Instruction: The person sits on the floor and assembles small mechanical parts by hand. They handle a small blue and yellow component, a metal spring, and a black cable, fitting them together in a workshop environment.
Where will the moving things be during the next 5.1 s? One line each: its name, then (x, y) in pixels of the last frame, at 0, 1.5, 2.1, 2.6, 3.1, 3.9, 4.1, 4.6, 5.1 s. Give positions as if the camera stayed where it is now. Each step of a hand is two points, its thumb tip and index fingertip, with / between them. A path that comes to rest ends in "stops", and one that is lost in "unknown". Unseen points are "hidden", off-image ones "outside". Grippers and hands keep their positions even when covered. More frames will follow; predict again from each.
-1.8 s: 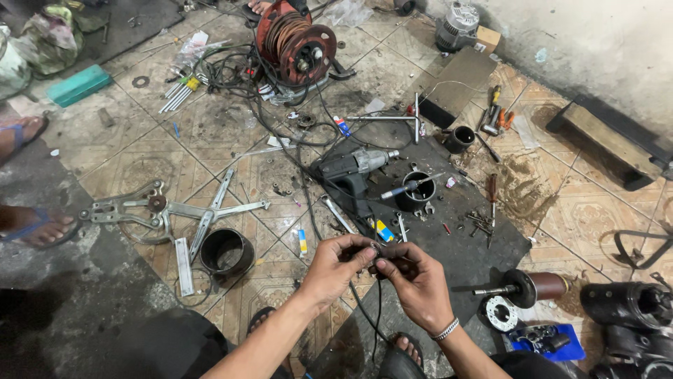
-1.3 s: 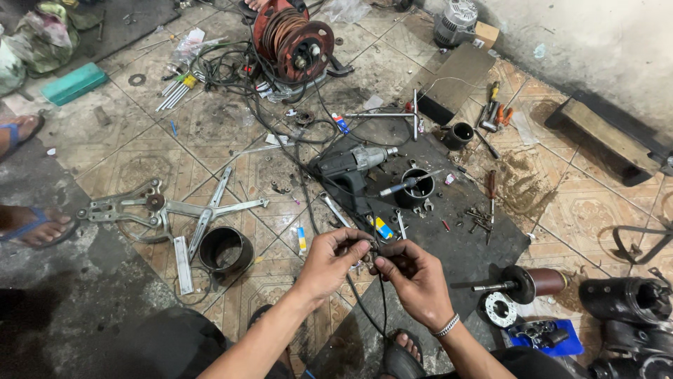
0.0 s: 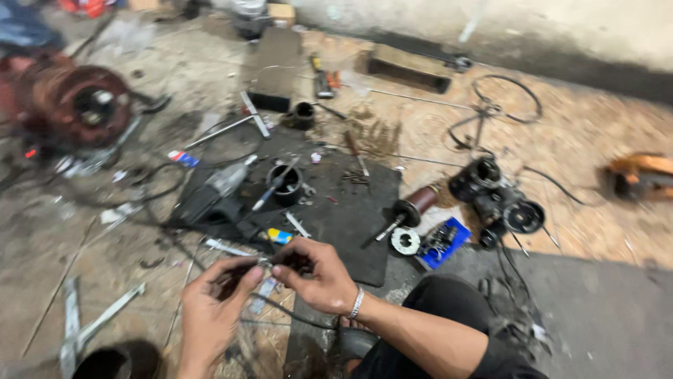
small metal spring part with black cable: (267, 264) (450, 283) (485, 271) (482, 277) (462, 318) (472, 322) (473, 322) (471, 320) (448, 306)
left hand: (255, 275)/(254, 263) (437, 289)/(437, 278) (472, 273)/(477, 265) (472, 277)/(475, 271) (459, 312)/(457, 308) (476, 318)/(477, 313) (477, 319)/(477, 316) (474, 316)/(474, 311) (455, 299)/(451, 295)
right hand: (275, 271)/(277, 264) (460, 293)/(463, 285) (491, 283)/(495, 277) (487, 285)/(486, 283) (467, 322)/(466, 317) (471, 322)/(467, 315) (469, 324)/(469, 317) (466, 321)/(464, 314) (448, 313)/(444, 303)

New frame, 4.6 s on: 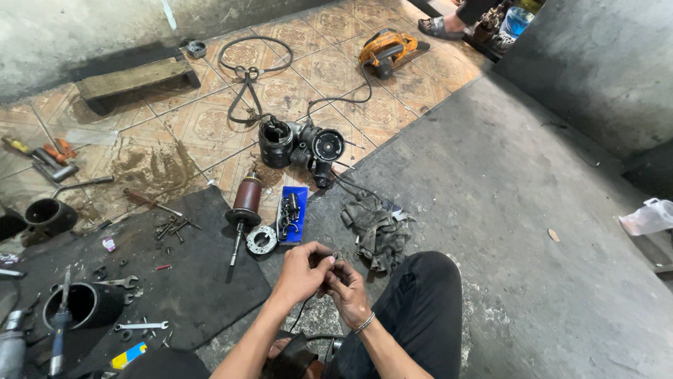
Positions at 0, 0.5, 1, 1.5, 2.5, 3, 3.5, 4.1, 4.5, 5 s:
small metal spring part with black cable: (330, 264) (303, 273) (210, 297) outside outside outside outside outside outside outside
left hand: (330, 260)/(329, 254) (301, 265)/(298, 263) (193, 310)/(193, 308) outside outside outside outside outside outside outside
right hand: (326, 269)/(323, 264) (308, 278)/(302, 272) (225, 299)/(222, 292) outside outside outside outside outside outside outside

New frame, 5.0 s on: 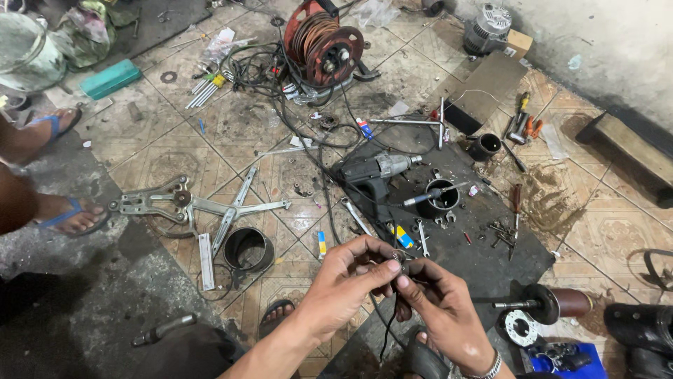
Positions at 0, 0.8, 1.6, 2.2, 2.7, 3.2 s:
left hand: (395, 265)/(396, 259) (394, 266)/(395, 258) (391, 262)/(392, 256) (390, 258)/(392, 250) (387, 251)/(386, 239) (391, 255)/(390, 246)

